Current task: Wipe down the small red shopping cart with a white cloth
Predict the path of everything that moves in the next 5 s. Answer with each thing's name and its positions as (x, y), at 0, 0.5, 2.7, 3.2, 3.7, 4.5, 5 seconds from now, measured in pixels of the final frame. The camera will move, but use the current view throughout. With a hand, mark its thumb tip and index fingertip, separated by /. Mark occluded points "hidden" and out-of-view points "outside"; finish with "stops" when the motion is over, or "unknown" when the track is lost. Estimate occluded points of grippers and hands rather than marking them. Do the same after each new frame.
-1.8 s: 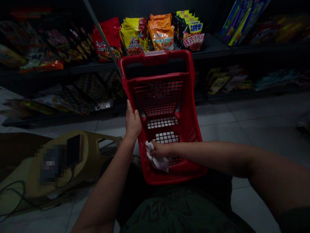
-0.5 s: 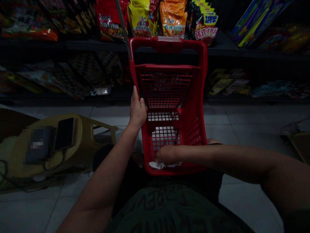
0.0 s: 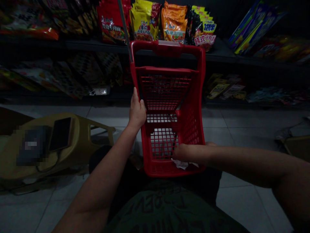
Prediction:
small red shopping cart: (170, 111) (170, 114) (175, 125) (174, 125) (176, 122) stops
white cloth: (174, 157) (189, 146) (156, 118) (185, 91) (180, 103) (175, 84) (179, 90)
left hand: (145, 100)/(137, 86) (143, 101)/(137, 86) (148, 104)/(143, 89) stops

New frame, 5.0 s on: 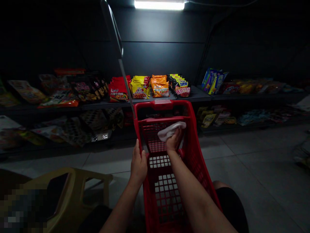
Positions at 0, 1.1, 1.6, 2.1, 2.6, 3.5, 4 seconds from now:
white cloth: (170, 131) (149, 147) (165, 129) (172, 135) (173, 143) (168, 121) (171, 108)
left hand: (144, 150)/(138, 139) (143, 151)/(137, 141) (143, 151)/(137, 140) (148, 153)/(146, 141) (147, 154)/(148, 143) stops
right hand: (171, 134)/(175, 126) (149, 151)/(146, 150) (163, 134)/(163, 128) (169, 136)/(173, 132) (169, 142)/(173, 139) (175, 118)/(177, 114) (177, 107)/(175, 103)

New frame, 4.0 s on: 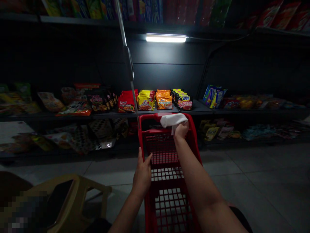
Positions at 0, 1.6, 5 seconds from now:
small red shopping cart: (171, 175) (173, 181) (168, 176)
white cloth: (173, 120) (181, 131) outside
left hand: (148, 164)/(153, 154) (146, 164)/(150, 154) (142, 175)/(138, 163)
right hand: (180, 120)/(178, 116) (189, 134)/(184, 130) outside

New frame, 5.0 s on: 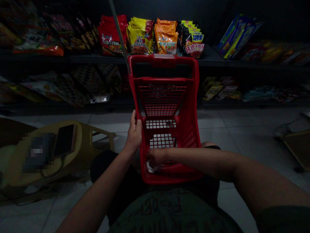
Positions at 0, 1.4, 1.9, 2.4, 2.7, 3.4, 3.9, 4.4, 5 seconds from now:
small red shopping cart: (166, 122) (166, 116) (166, 116) (169, 114) (168, 113) (167, 105) (161, 102) (156, 105) (160, 105)
white cloth: (150, 167) hidden (173, 147) (174, 149) (174, 153) (177, 109) (149, 142) (171, 135) (176, 138)
left hand: (140, 120)/(135, 110) (141, 111)/(139, 102) (140, 107)/(139, 98) (142, 103)/(140, 95) (141, 103)/(141, 95) (146, 118)/(142, 106) (145, 115)/(142, 107) (144, 118)/(142, 107) (150, 123)/(152, 114)

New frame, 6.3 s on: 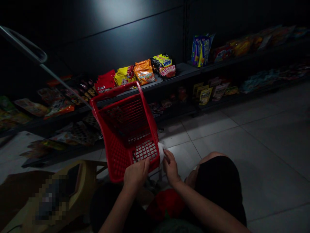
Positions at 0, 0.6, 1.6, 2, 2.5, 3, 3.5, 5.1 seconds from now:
small red shopping cart: (127, 132) (130, 131) (137, 129) (137, 131) (137, 129) (138, 126) (140, 125) (141, 126)
white cloth: (161, 151) (158, 153) (154, 151) (155, 130) (162, 123) (165, 126) (162, 129) (169, 128)
left hand: (149, 160)/(147, 166) (146, 165)/(144, 173) (134, 167)/(139, 168) (144, 154)/(146, 145) (141, 151)/(146, 145) (141, 151)/(144, 145) (144, 152)/(143, 142) (145, 151)/(145, 142)
right hand: (164, 158)/(162, 150) (163, 159)/(161, 151) (155, 154)/(152, 147) (156, 134)/(154, 131) (160, 127)/(160, 123) (164, 128)/(164, 124) (162, 132)/(161, 128) (170, 127)/(168, 123)

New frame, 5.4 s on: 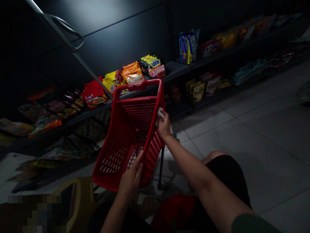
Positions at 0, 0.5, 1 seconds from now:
white cloth: (161, 115) (163, 120) (155, 126)
right hand: (161, 119)/(162, 112) (164, 123)/(163, 117) (155, 126)/(154, 119)

